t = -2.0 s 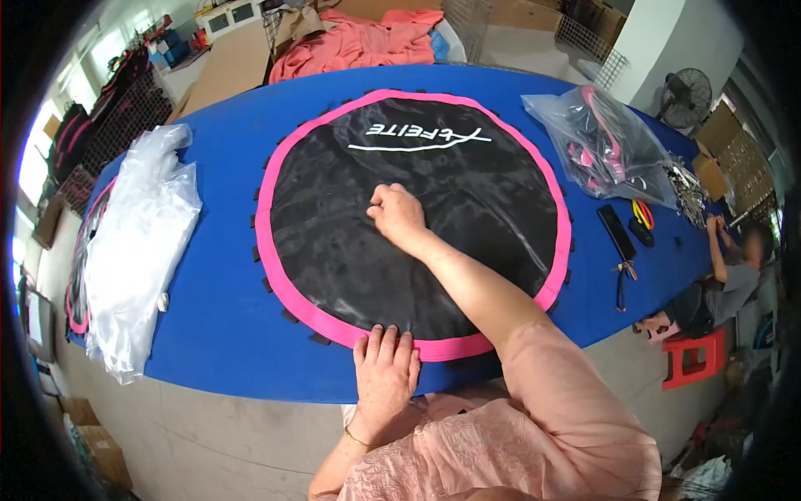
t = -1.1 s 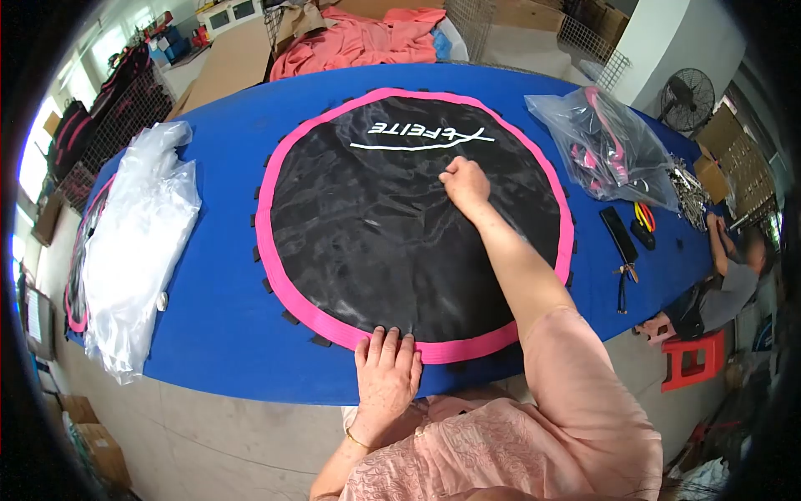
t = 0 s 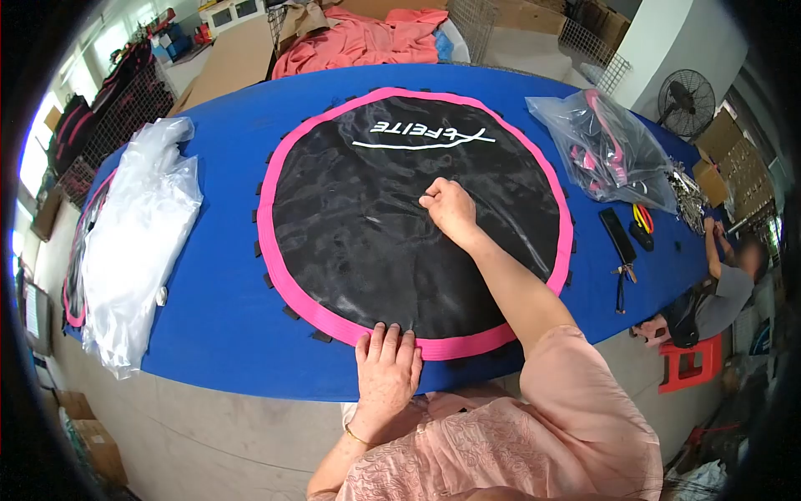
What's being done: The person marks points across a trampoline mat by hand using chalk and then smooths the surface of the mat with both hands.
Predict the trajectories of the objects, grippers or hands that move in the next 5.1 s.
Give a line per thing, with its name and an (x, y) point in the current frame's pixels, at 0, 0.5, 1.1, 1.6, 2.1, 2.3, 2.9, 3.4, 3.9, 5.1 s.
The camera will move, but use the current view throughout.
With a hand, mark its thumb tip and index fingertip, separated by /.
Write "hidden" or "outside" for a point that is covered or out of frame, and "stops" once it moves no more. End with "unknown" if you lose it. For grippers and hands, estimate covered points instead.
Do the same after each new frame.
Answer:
small black plastic oval buckle: (425, 195) (399, 191) (408, 200) (413, 199) (401, 200) (421, 205) (445, 203) (411, 199) (393, 203) (380, 211)
right hand: (421, 200)/(430, 196) (395, 198)/(402, 192) (407, 205)/(410, 198) (413, 203)/(411, 196) (404, 204)/(400, 196) (423, 208)/(420, 200) (441, 209)/(446, 202) (409, 203)/(416, 197) (386, 211)/(392, 204) (378, 215)/(386, 210)

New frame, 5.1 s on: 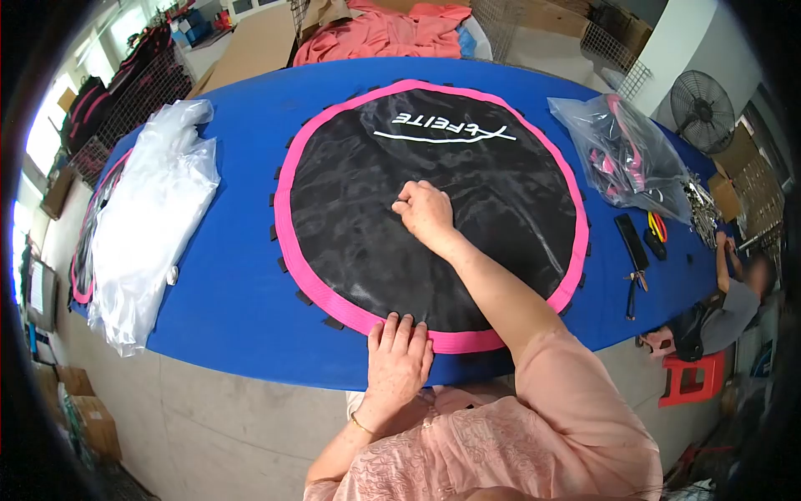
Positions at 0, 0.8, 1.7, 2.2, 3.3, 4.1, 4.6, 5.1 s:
small black plastic oval buckle: (399, 200) (419, 186) (433, 187) (432, 192) (437, 217) (462, 186) (447, 176) (368, 201)
right hand: (396, 205)/(405, 200) (416, 190)/(426, 186) (428, 193)/(439, 189) (427, 195)/(439, 191) (435, 220)/(447, 215) (457, 190)/(469, 187) (443, 180)/(454, 177) (367, 205)/(378, 198)

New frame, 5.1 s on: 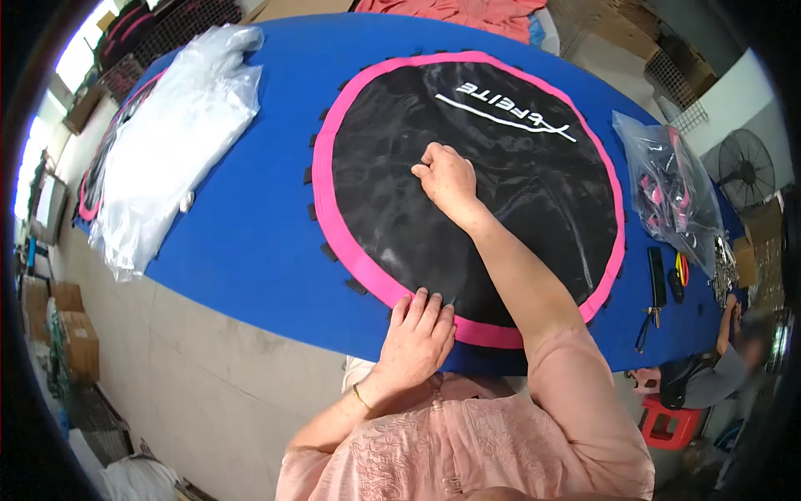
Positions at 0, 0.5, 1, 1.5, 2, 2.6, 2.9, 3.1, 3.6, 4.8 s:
small black plastic oval buckle: (419, 164) (389, 256) (389, 240) (353, 215) (380, 207) (361, 219) (391, 257) (384, 227) (382, 219) (385, 240)
right hand: (418, 168)/(431, 164) (389, 259)/(396, 249) (385, 244)/(393, 233) (350, 221)/(359, 212) (379, 214)/(387, 205) (359, 224)/(366, 214) (389, 262)/(395, 252) (382, 233)/(390, 224) (379, 224)/(386, 216) (383, 245)/(389, 236)

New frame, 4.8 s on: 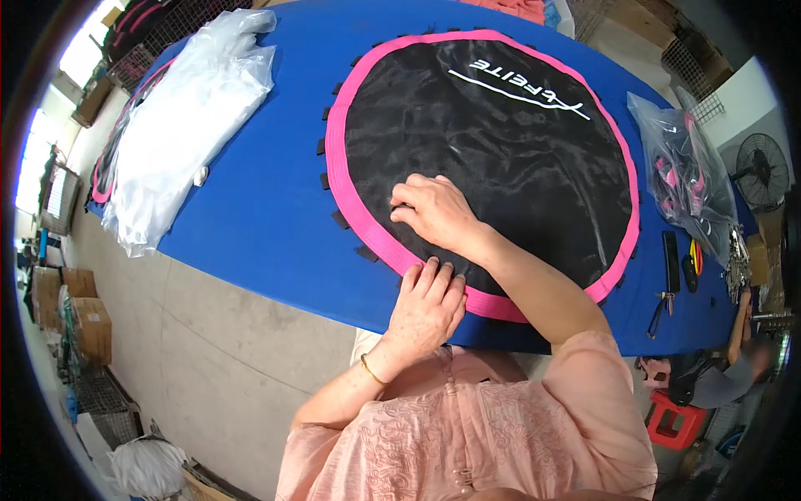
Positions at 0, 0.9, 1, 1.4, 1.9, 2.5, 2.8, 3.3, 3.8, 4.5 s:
small black plastic oval buckle: (397, 208) (406, 217) (413, 229) (401, 206) (402, 217) (408, 196) (401, 197) (428, 167) (432, 198) (410, 207)
right hand: (395, 213)/(401, 204) (406, 224)/(410, 214) (411, 235)/(416, 224) (401, 214)/(406, 205) (403, 223)/(407, 213) (407, 201)/(414, 193) (399, 200)/(405, 190) (423, 174)/(432, 166) (431, 202)/(441, 195) (407, 213)/(417, 205)

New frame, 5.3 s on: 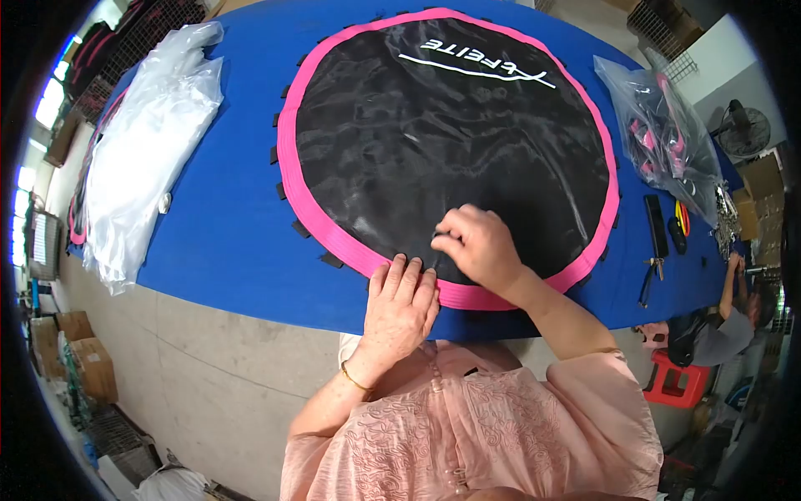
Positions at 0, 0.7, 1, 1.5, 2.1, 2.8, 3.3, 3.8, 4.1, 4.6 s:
small black plastic oval buckle: (439, 234) (441, 251) (447, 214) (451, 238) (468, 232) (437, 249) (442, 260) stops
left hand: (435, 296)/(430, 270) (434, 295)/(431, 269) (434, 294)/(432, 269) (434, 294)/(432, 269) (432, 292)/(432, 269) (433, 293)/(431, 269) (431, 293)/(427, 270) (424, 290)/(423, 270) (503, 301)/(514, 282) (623, 387)/(648, 357)
right hand: (438, 239)/(448, 232) (440, 254)/(449, 245) (445, 221)/(455, 215) (452, 242)/(462, 236) (474, 237)/(474, 228) (439, 251)/(441, 245) (448, 257)/(448, 244) (475, 207)/(476, 202) stops

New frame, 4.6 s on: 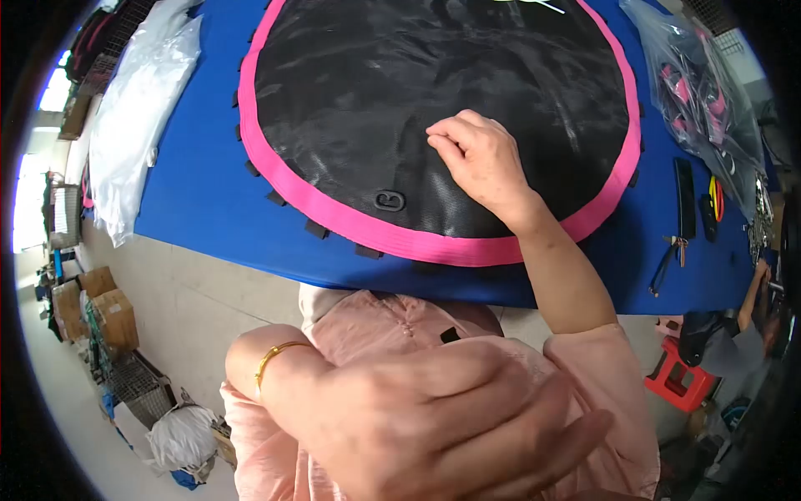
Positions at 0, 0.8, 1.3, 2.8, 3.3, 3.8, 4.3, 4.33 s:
small black plastic oval buckle: (389, 200) (389, 200) (380, 201) (276, 136) (316, 152) (331, 155) (380, 185) (387, 186)
left hand: (534, 448)/(588, 424) (455, 428)/(495, 395) (382, 215)/(378, 191) (283, 138)/(270, 134) (315, 160)/(304, 152) (328, 164)/(316, 156) (376, 196)/(364, 184) (381, 196)/(369, 184)

